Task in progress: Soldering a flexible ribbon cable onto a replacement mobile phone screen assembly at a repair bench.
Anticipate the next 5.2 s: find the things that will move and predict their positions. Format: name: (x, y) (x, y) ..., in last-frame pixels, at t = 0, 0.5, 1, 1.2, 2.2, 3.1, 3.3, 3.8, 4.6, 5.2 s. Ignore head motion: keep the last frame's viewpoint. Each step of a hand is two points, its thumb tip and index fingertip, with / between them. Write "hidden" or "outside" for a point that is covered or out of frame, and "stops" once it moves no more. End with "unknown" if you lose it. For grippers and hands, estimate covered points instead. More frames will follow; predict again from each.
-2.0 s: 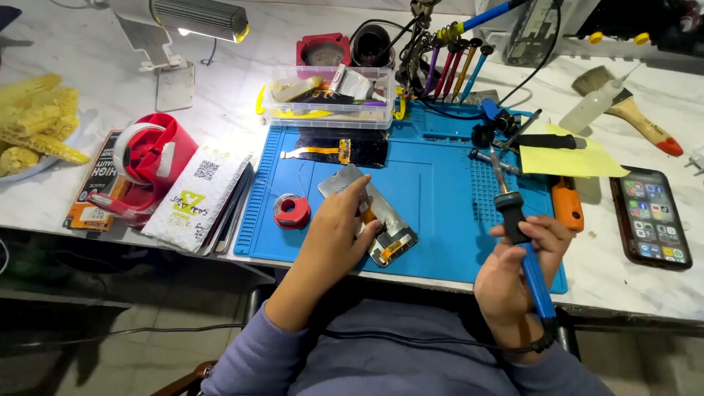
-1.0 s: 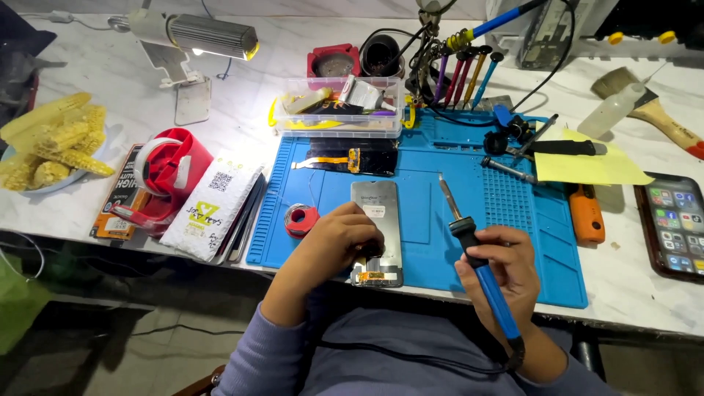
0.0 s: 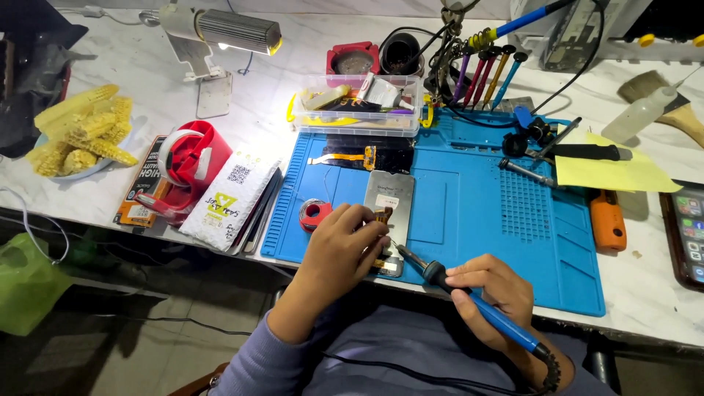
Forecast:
left hand: (384, 235)/(383, 233) (378, 241)/(369, 246) (374, 241)/(368, 247) (376, 241)/(368, 245) (374, 241)/(368, 247) (376, 241)/(368, 250) (376, 241)/(368, 249) (375, 244)/(366, 255) (380, 242)/(367, 254) (373, 244)/(362, 253)

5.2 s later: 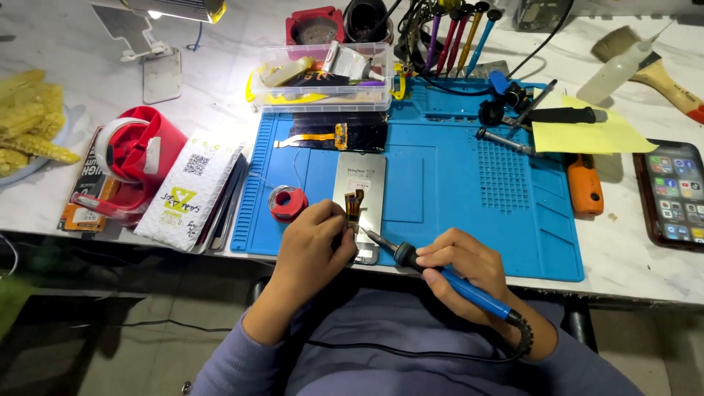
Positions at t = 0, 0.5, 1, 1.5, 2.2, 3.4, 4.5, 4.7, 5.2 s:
blue-handled soldering iron: (440, 273) (442, 273) (442, 273) (440, 277) (453, 266) (466, 276) (448, 274) (447, 283) (453, 294)
silver-backed phone screen with orange ribbon cable: (359, 207) (358, 208) (356, 208) (356, 208) (356, 208) (418, 217) (415, 204) (407, 210) (394, 213)
left hand: (349, 230)/(337, 240) (348, 231)/(338, 241) (347, 230)/(337, 240) (346, 230)/(336, 242) (347, 235)/(340, 234) (388, 225)/(397, 235) (387, 222)/(382, 218) (380, 218)/(374, 218) (361, 219)/(355, 220)
right hand: (426, 270)/(422, 265) (429, 266)/(423, 265) (428, 265)/(422, 265) (424, 270)/(419, 268) (429, 264)/(445, 271) (450, 278)/(451, 269) (429, 283)/(434, 268) (432, 289)/(434, 273) (448, 302)/(438, 278)

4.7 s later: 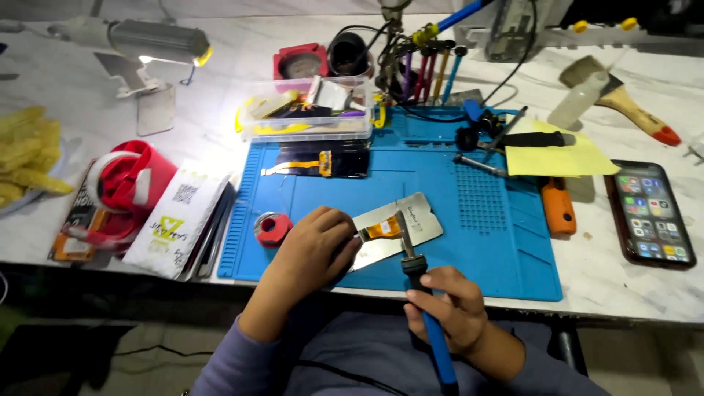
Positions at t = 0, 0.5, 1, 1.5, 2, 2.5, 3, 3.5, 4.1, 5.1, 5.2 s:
blue-handled soldering iron: (425, 303) (430, 314) (419, 310) (412, 309) (412, 309) (414, 309) (411, 310) (409, 308) stops
silver-backed phone screen with orange ribbon cable: (385, 232) (373, 235) stops
left hand: (359, 240)/(354, 240) (341, 242)/(336, 243) (336, 238)/(326, 247) (338, 239)/(327, 247) (336, 239)/(332, 243) (335, 239)/(331, 245) (336, 239)/(333, 244) stops
right hand: (411, 309)/(411, 293) (425, 322)/(416, 297) (412, 309)/(405, 297) (402, 309)/(399, 296) (402, 309)/(398, 298) (402, 310)/(400, 297) (401, 312)/(397, 298) (395, 309)/(393, 296) (392, 305)/(391, 295) stops

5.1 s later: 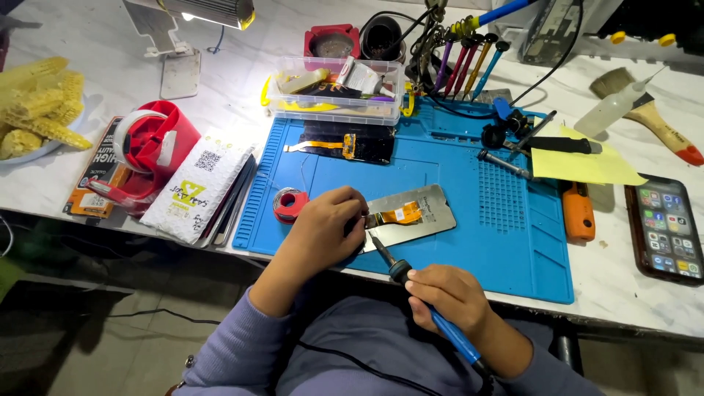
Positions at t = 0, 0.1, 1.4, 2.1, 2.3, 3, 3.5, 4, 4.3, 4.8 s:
silver-backed phone screen with orange ribbon cable: (398, 220) (397, 219) (399, 218) (399, 217) (399, 216) (402, 220) (399, 217) (393, 223) (390, 225) (385, 235)
left hand: (361, 220)/(357, 224) (360, 219)/(359, 223) (361, 218)/(357, 222) (360, 218)/(358, 221) (361, 219)/(353, 226) (387, 214)/(392, 197) (375, 216)/(384, 216) (347, 226)/(359, 225) (342, 227)/(348, 229) (340, 229)/(339, 239)
right hand: (413, 298)/(409, 288) (410, 296)/(408, 284) (409, 298)/(407, 287) (408, 290)/(408, 280) (408, 291)/(408, 280) (399, 289)/(403, 279) (399, 292)/(406, 282) (400, 293)/(405, 281) (403, 298)/(406, 285) (404, 300)/(403, 288)

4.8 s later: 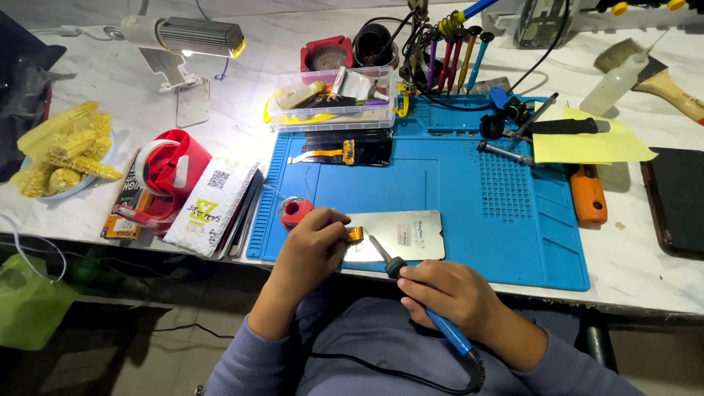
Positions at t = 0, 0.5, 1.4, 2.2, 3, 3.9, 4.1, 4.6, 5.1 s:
blue-handled soldering iron: (421, 299) (433, 265) (435, 264) (430, 262) (430, 265) (432, 268) (431, 266) (433, 266) (423, 263)
left hand: (341, 233)/(340, 243) (340, 231)/(338, 243) (337, 231)/(338, 241) (334, 231)/(335, 241) (333, 231)/(334, 240) (331, 230)/(331, 240) (331, 229)/(332, 240) (331, 230)/(336, 240) (309, 222)/(297, 195)
right hand: (404, 298)/(402, 286) (412, 249)/(403, 254) (422, 246)/(410, 257) (416, 246)/(405, 258) (415, 250)/(403, 257) (418, 255)/(406, 262) (418, 254)/(406, 261) (420, 251)/(409, 257) (407, 264)/(410, 253)

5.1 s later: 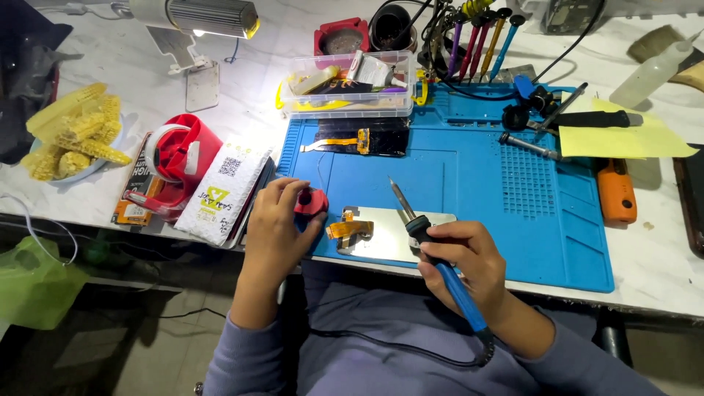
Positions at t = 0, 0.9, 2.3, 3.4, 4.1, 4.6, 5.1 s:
blue-handled soldering iron: (439, 261) (421, 279) (426, 284) (480, 256) (445, 288) (439, 284) (444, 276)
left hand: (320, 214)/(308, 187) (318, 226)/(294, 178) (262, 202)/(334, 154) (339, 205)/(335, 175) (343, 219)/(325, 217) (330, 223)/(309, 182) (323, 207)/(324, 185)
right hand: (422, 261)/(426, 249) (408, 283)/(407, 273) (409, 286)/(414, 277) (474, 246)/(472, 243) (431, 284)/(431, 278) (421, 282)/(425, 274) (429, 273)/(434, 264)

